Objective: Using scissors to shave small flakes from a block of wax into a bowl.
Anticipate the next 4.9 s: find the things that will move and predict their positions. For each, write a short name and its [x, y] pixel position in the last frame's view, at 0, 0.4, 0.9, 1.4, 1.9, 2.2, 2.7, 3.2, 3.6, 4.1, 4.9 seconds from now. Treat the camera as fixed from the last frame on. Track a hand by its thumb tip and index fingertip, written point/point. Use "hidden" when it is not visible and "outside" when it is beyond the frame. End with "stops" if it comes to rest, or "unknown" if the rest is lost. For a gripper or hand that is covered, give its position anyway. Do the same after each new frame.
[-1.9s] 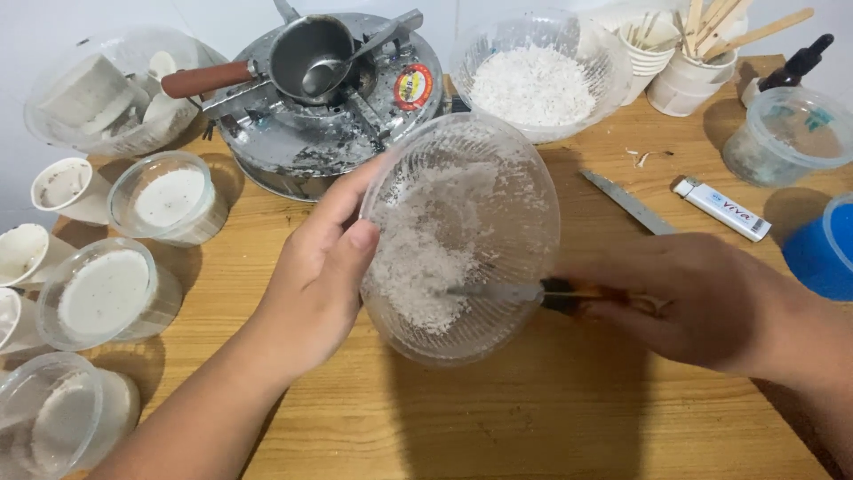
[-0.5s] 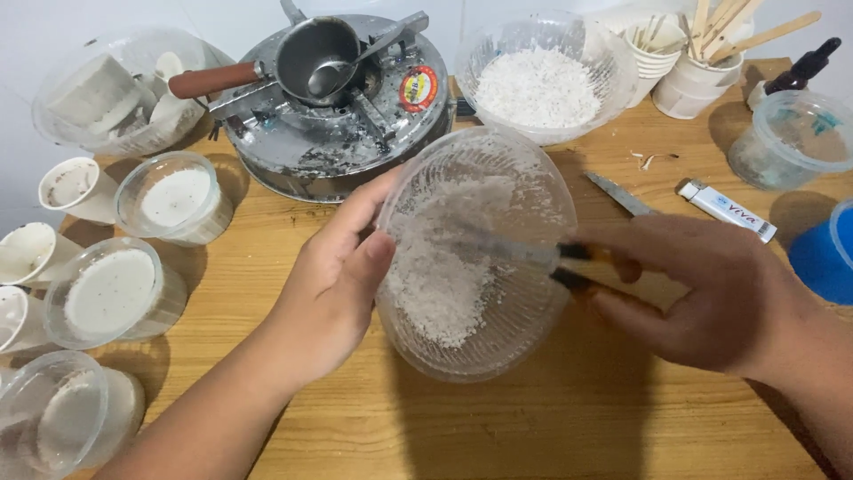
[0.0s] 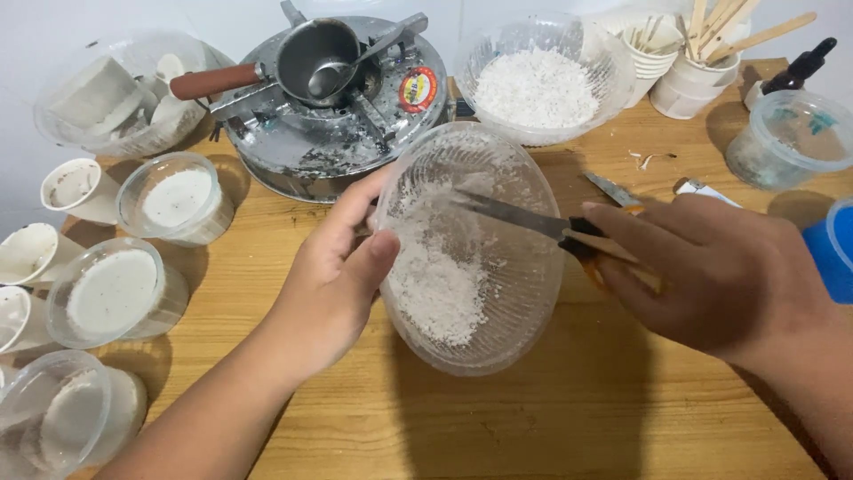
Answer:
clear plastic bowl with fine wax flakes: [469, 248] [475, 252] [476, 264] [477, 260] [460, 237] [461, 241] [461, 248] [456, 244] [453, 244] [457, 249] [478, 277]
orange-handled scissors: [566, 232] [559, 235] [543, 297] [534, 299] [552, 302] [549, 292] [537, 309] [551, 298] [551, 310] [562, 282] [626, 264]
left hand: [394, 230]/[412, 160] [405, 236]/[423, 164] [398, 234]/[427, 174] [392, 231]/[425, 172] [376, 214]/[402, 153] [378, 222]/[407, 157] [386, 226]/[411, 164] [381, 220]/[406, 159] [380, 218]/[403, 160] [375, 230]/[408, 166] [393, 215]/[347, 155]
right hand: [608, 246]/[593, 214] [597, 254]/[589, 214] [581, 326]/[552, 268] [574, 315]/[537, 285] [594, 333]/[558, 279] [587, 314]/[559, 288] [578, 322]/[526, 288] [599, 322]/[550, 273] [599, 323]/[551, 300] [607, 297]/[558, 269] [668, 287]/[620, 246]

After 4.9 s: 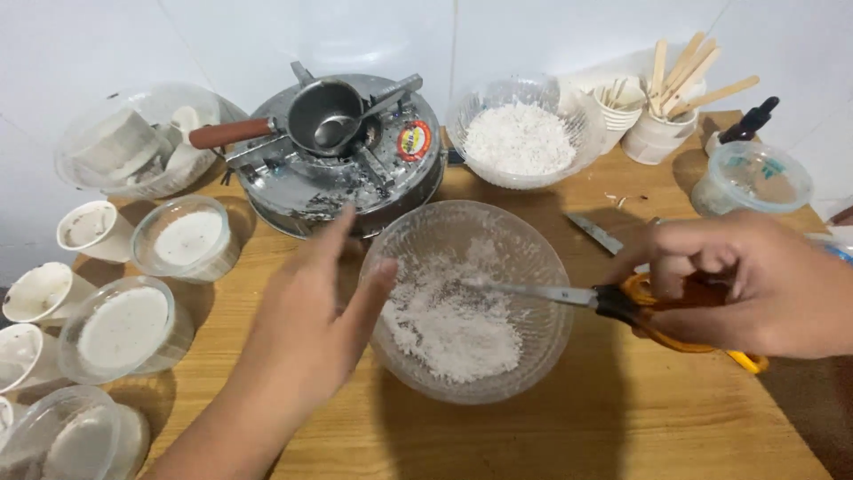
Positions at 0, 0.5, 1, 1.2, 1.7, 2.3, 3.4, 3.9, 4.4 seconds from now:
orange-handled scissors: [602, 300] [625, 192] [451, 153] [392, 157] [413, 132] [389, 116] [405, 138] [365, 132] [402, 162]
yellow-handled knife: [646, 273] [646, 273] [669, 288] [658, 276] [682, 286] [747, 60] [644, 172] [640, 162] [616, 138]
left hand: [393, 259]/[351, 203] [617, 205]/[674, 22] [498, 108]/[488, 120] [418, 96]/[444, 64] [379, 84]/[446, 43] [310, 100]/outside [375, 143]/[404, 13] [311, 125]/outside [313, 168]/[418, 27]
right hand: [640, 322]/[596, 284] [658, 101]/[624, 126] [697, 340]/[658, 294] [670, 309]/[662, 287] [733, 324]/[703, 291] outside [730, 18]/[794, 69] [806, 23]/[830, 64] [719, 22]/outside

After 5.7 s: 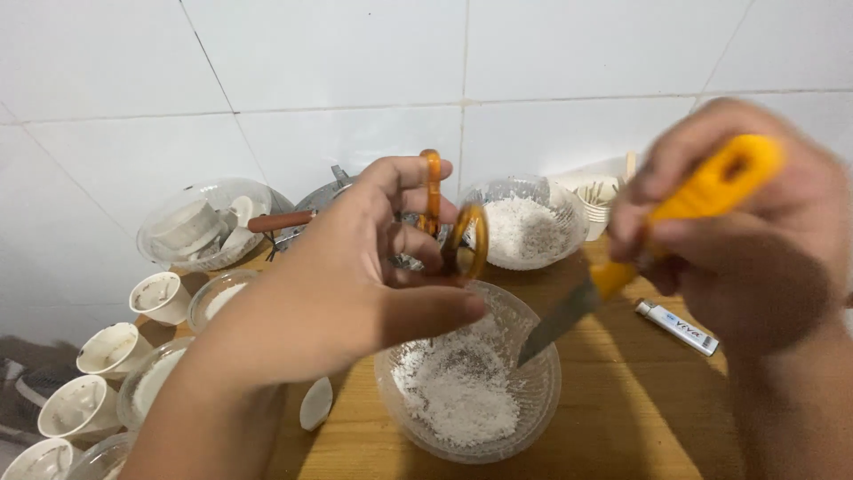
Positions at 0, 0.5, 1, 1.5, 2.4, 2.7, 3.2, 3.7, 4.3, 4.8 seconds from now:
orange-handled scissors: [448, 240] [432, 237] [420, 238] [419, 224] [409, 244] [393, 236] [390, 233] [383, 248] [400, 240] [403, 245]
yellow-handled knife: [620, 271] [559, 307] [542, 323] [562, 250] [542, 230] [565, 245] [560, 253] [575, 247] [582, 242] [580, 240]
left hand: [495, 307]/[462, 187] [475, 201]/[438, 183] [456, 197]/[403, 199] [427, 163]/[407, 180] [361, 163]/[406, 160] [329, 161]/[376, 155] [327, 164]/[366, 163] [236, 176]/[356, 169] [333, 147]/[388, 136] [341, 150]/[393, 143]
right hand: [655, 232]/[656, 193] [581, 337]/[610, 317] [555, 331]/[588, 323] [629, 187]/[643, 204] [599, 140]/[586, 181] [596, 142]/[599, 184] [565, 166]/[584, 195] [598, 150]/[614, 188] [592, 152]/[605, 188] [581, 156]/[599, 191]

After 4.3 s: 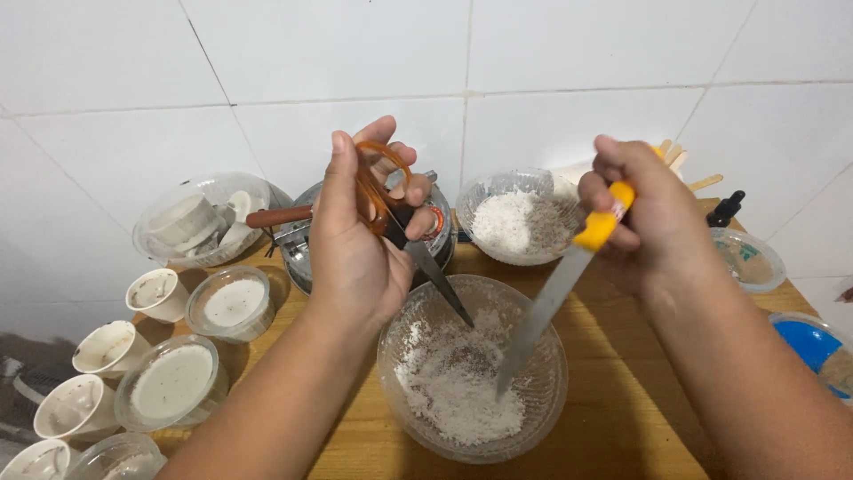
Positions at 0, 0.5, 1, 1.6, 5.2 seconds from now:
orange-handled scissors: [405, 233] [408, 239] [407, 242] [385, 229] [467, 276]
yellow-handled knife: [592, 236] [591, 234] [566, 238] [653, 210] [581, 369]
left hand: [335, 137]/[392, 125] [343, 140]/[397, 132] [356, 144]/[405, 141] [344, 135]/[382, 125] [524, 383]/[519, 240]
right hand: [603, 142]/[617, 179] [592, 147]/[610, 183] [593, 145]/[586, 204] [724, 84]/[714, 132] unknown

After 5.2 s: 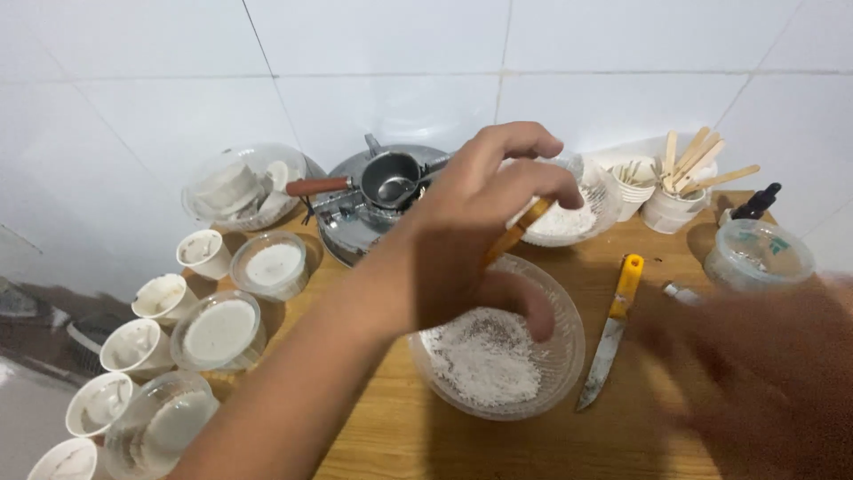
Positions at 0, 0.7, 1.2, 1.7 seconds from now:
orange-handled scissors: [517, 232] [539, 231] [628, 285] [608, 301]
left hand: [565, 334]/[572, 200] [540, 333]/[583, 115] [413, 205]/[377, 154] [400, 207]/[360, 173]

